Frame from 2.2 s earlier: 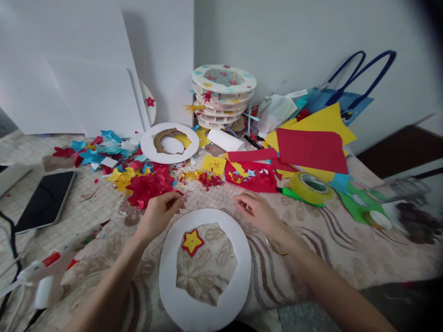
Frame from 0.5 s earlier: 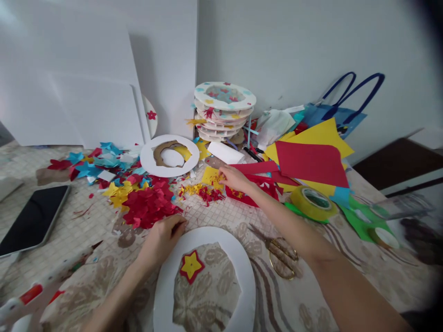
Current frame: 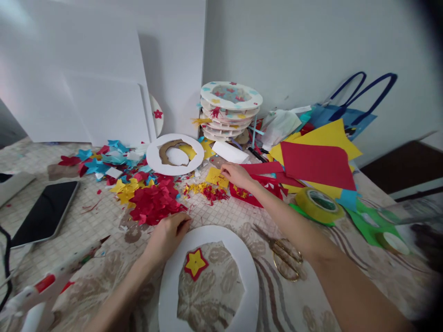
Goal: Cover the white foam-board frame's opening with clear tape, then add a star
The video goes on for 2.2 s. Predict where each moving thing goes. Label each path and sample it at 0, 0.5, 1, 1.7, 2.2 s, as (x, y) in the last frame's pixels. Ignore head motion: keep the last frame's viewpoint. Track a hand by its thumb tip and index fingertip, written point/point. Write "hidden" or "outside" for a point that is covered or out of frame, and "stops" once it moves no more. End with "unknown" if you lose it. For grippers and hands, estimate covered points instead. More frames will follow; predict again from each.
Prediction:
left hand: (189, 222)/(192, 225) (189, 222)/(192, 226) (188, 223)/(192, 227) (124, 222)/(130, 221) (72, 200)/(62, 195)
right hand: (223, 173)/(221, 175) (223, 191)/(221, 190) (215, 192)/(210, 191) (278, 244)/(275, 233) (283, 249)/(278, 237)

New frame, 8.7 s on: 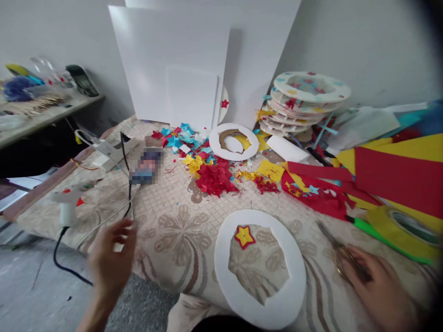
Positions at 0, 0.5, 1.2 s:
white foam-board ring frame: (260, 267) (261, 267) (262, 253)
left hand: (151, 232)/(146, 225) (225, 262)/(219, 235) (170, 180)/(155, 163)
right hand: (342, 259)/(346, 251) (307, 272)/(309, 249) (312, 256)/(313, 241)

